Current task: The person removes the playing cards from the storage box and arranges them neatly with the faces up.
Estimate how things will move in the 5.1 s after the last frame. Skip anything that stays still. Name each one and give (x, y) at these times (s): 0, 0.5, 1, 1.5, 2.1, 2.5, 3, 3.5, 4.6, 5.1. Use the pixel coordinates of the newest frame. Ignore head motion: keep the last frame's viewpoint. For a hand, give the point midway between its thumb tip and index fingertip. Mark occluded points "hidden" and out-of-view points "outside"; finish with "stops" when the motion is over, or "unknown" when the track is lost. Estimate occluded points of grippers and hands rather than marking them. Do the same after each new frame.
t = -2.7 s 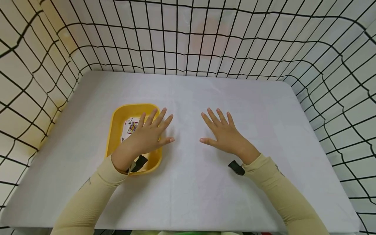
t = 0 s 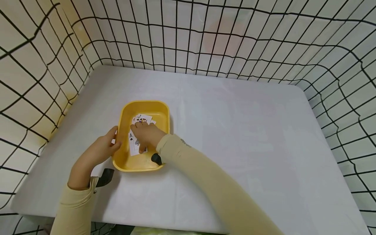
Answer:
ace of spades card: (136, 143) (139, 141) (150, 118) (186, 121) stops
jack of clubs card: (141, 120) (141, 120) (141, 120) (141, 120) (141, 120) (141, 120) (141, 120) (141, 125) (154, 112) (197, 114)
right hand: (138, 138) (140, 135) (153, 109) (187, 112) (189, 115) (187, 110) (156, 104) (143, 123) (157, 103) (199, 106)

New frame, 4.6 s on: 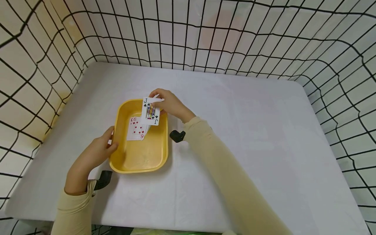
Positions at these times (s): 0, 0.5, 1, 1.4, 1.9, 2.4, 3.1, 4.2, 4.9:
jack of clubs card: (151, 112) (196, 113) (203, 121) stops
six of diamonds card: (137, 129) (137, 129) (137, 129) (137, 129) (137, 129) (137, 129) (136, 128) (187, 107) (221, 121)
right hand: (154, 101) (197, 104) (205, 113) (205, 115) (196, 107) (150, 105) (143, 127) (190, 98) (224, 113)

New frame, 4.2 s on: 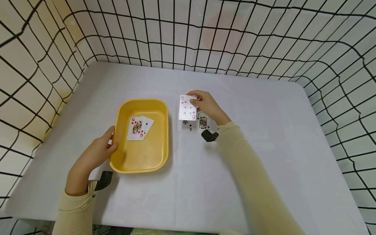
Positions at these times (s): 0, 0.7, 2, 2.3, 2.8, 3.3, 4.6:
six of diamonds card: (188, 108) (222, 122) stops
queen of diamonds card: (137, 128) (137, 128) (137, 128) (137, 128) (136, 128) (139, 121) (186, 146)
right hand: (191, 98) (224, 113) (178, 99) (147, 106) (141, 127) (143, 111) (190, 137)

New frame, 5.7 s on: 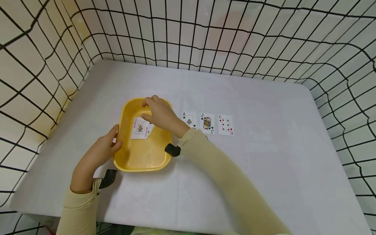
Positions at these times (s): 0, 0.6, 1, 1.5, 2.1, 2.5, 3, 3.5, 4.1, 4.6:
joker card: (140, 129) (141, 128) (141, 131) (142, 127) (177, 119) (205, 137) (211, 148) stops
right hand: (146, 112) (145, 127) (146, 129) (145, 120) (178, 110) (207, 129) (213, 141) (209, 135) (154, 116) (149, 123)

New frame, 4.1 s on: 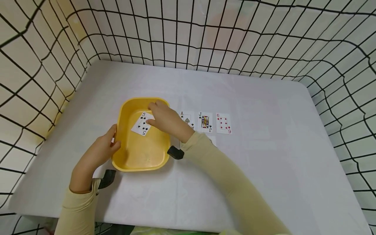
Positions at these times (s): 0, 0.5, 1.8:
five of spades card: (143, 123) (142, 123) (204, 119)
right hand: (152, 116) (146, 122) (204, 109)

